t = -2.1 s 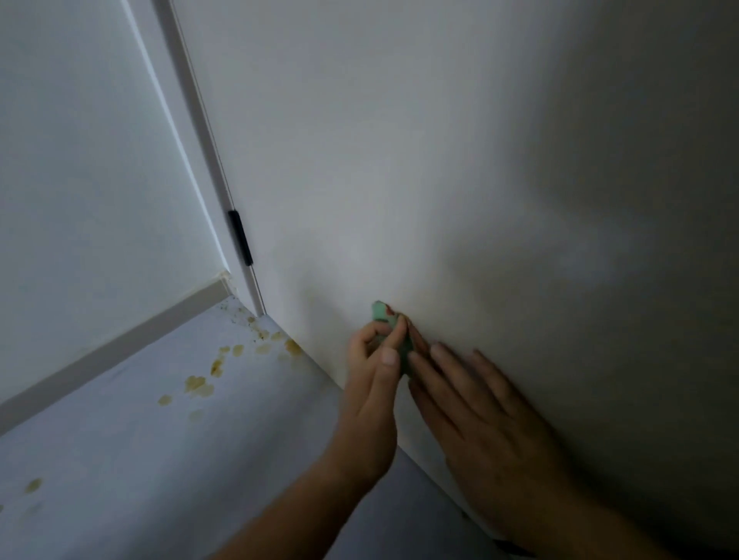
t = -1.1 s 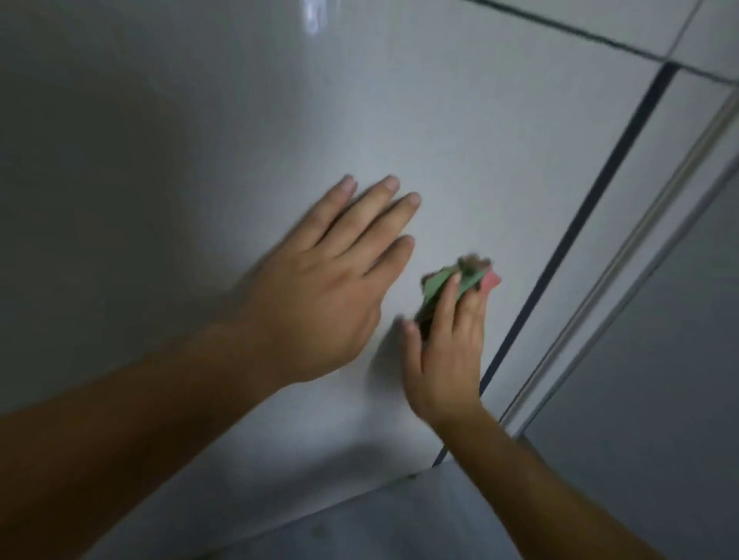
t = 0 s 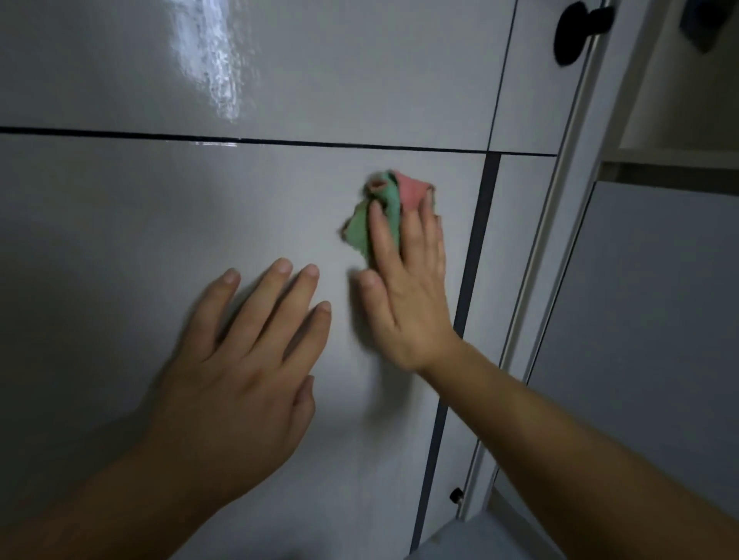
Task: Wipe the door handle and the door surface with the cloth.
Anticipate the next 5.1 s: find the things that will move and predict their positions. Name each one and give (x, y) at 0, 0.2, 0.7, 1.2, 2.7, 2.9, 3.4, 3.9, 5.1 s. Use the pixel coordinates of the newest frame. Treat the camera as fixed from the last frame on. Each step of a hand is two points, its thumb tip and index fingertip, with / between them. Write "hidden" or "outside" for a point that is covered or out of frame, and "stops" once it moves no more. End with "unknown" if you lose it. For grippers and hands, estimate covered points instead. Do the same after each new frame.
green and pink cloth: (388, 211) (529, 165) (525, 208) (518, 280) (493, 379) (482, 390) (428, 422) (445, 466) (445, 522)
left hand: (296, 371)/(302, 302) (329, 345)/(339, 273) (345, 334)/(355, 268) (351, 335)/(359, 265) (366, 428)/(379, 362) (369, 431)/(380, 366) (370, 442)/(387, 383) (379, 466)/(395, 409) (377, 475)/(393, 420)
right hand: (367, 261)/(384, 198) (498, 184)/(529, 161) (485, 232)/(522, 204) (485, 287)/(519, 269) (476, 373)/(491, 364) (457, 399)/(487, 384) (397, 448)/(428, 418) (428, 468)/(453, 453) (435, 499)/(439, 504)

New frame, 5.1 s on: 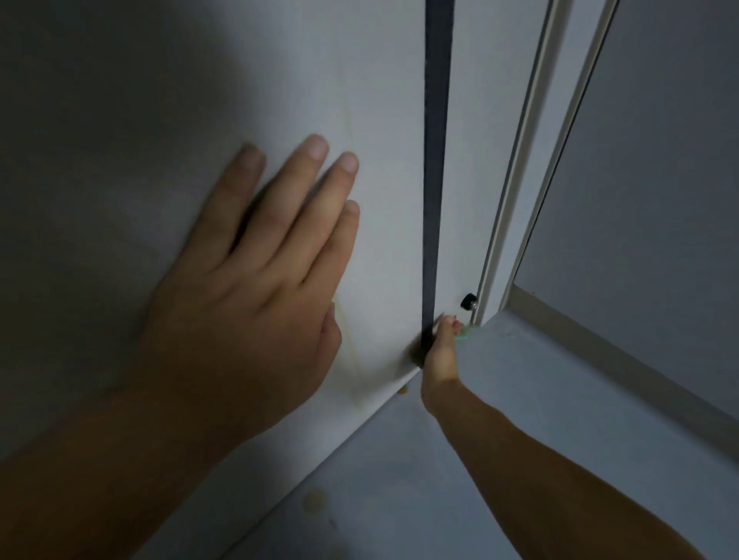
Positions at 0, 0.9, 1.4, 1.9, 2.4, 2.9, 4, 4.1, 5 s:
green and pink cloth: (457, 331) hidden hidden hidden hidden outside (260, 289) (266, 349) (318, 432)

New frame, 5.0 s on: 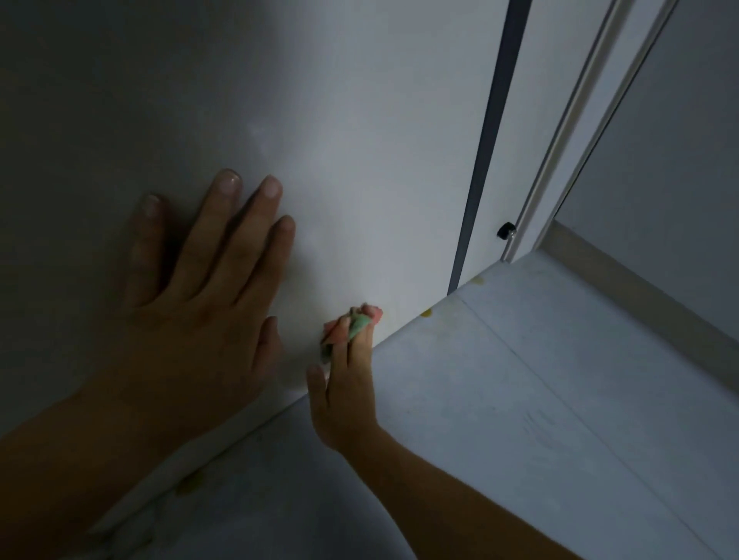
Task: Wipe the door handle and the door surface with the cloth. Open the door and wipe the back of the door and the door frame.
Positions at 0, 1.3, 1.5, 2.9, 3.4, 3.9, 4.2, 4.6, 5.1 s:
green and pink cloth: (351, 327) (325, 362) (361, 360) hidden hidden hidden hidden hidden hidden
white door with black handle: (289, 139) (289, 139) (289, 139) (289, 139) (289, 139) outside hidden hidden hidden
left hand: (259, 304)/(269, 209) (283, 298)/(298, 211) (307, 327)/(308, 247) unknown
right hand: (310, 359)/(342, 312) (342, 338)/(326, 348) (381, 327)/(348, 338) unknown

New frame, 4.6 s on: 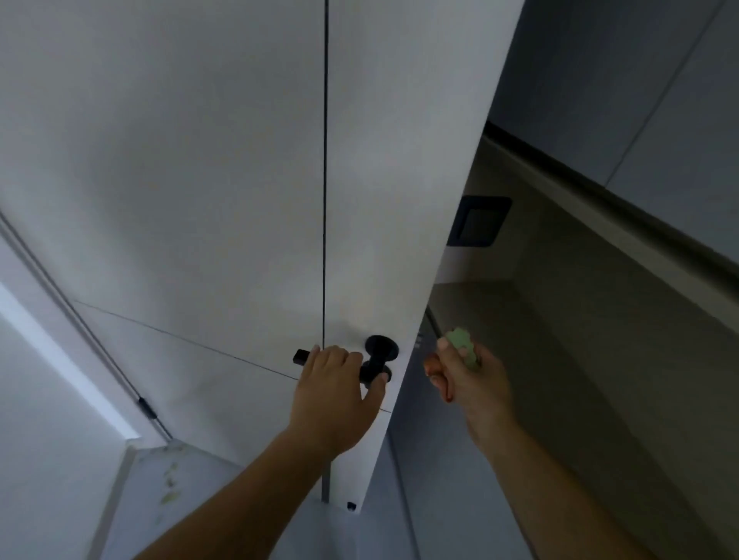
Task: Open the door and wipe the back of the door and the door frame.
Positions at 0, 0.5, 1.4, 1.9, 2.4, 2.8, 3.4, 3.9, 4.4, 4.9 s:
green and pink cloth: (456, 352) (384, 460) outside outside outside outside outside outside outside outside
white door with black handle: (266, 219) (198, 266) outside outside outside outside outside outside outside outside
left hand: (381, 372)/(363, 376) outside/(276, 557) unknown
right hand: (437, 339)/(436, 349) (354, 475)/(351, 453) outside outside outside outside outside outside unknown

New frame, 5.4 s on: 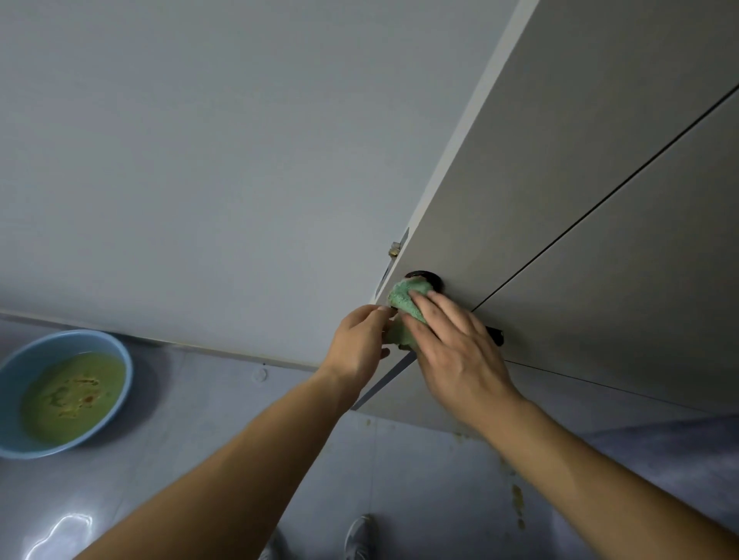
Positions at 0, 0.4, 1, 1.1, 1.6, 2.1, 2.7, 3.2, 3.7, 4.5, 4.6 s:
green and pink cloth: (406, 305) (442, 318) (480, 335) (496, 335) (661, 255) hidden hidden hidden hidden hidden hidden
white door with black handle: (600, 242) (595, 248) (633, 232) (636, 224) hidden hidden hidden hidden hidden hidden hidden
left hand: (385, 311)/(403, 319) (394, 311)/(411, 318) (413, 321)/(424, 317) (417, 320)/(421, 311) (531, 198)/(552, 180) unknown
right hand: (427, 339)/(408, 309) (469, 350)/(451, 314) (490, 367)/(485, 325) (505, 357)/(495, 326) (658, 257)/(668, 219) unknown

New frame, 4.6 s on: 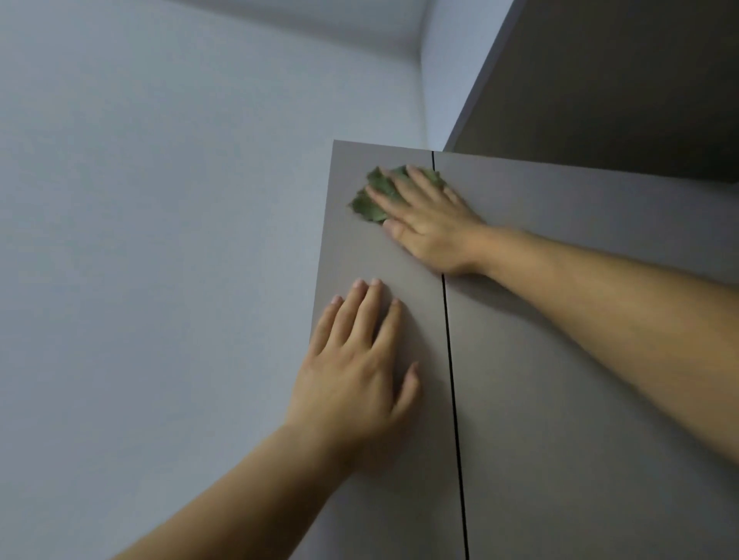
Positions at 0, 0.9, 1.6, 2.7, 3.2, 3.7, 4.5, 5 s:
green and pink cloth: (388, 193) (488, 169) (473, 204) (553, 227) (609, 209) (671, 185) outside outside
left hand: (411, 367)/(387, 309) (505, 336)/(459, 287) (506, 343)/(461, 284) (616, 353)/(545, 289) (689, 359)/(628, 293) (683, 361)/(610, 303) outside/(680, 313) outside
right hand: (386, 218)/(371, 179) (480, 191)/(467, 160) (473, 224)/(455, 188) (554, 249)/(532, 211) (612, 227)/(592, 192) (661, 205)/(648, 176) (732, 215)/(721, 187) outside

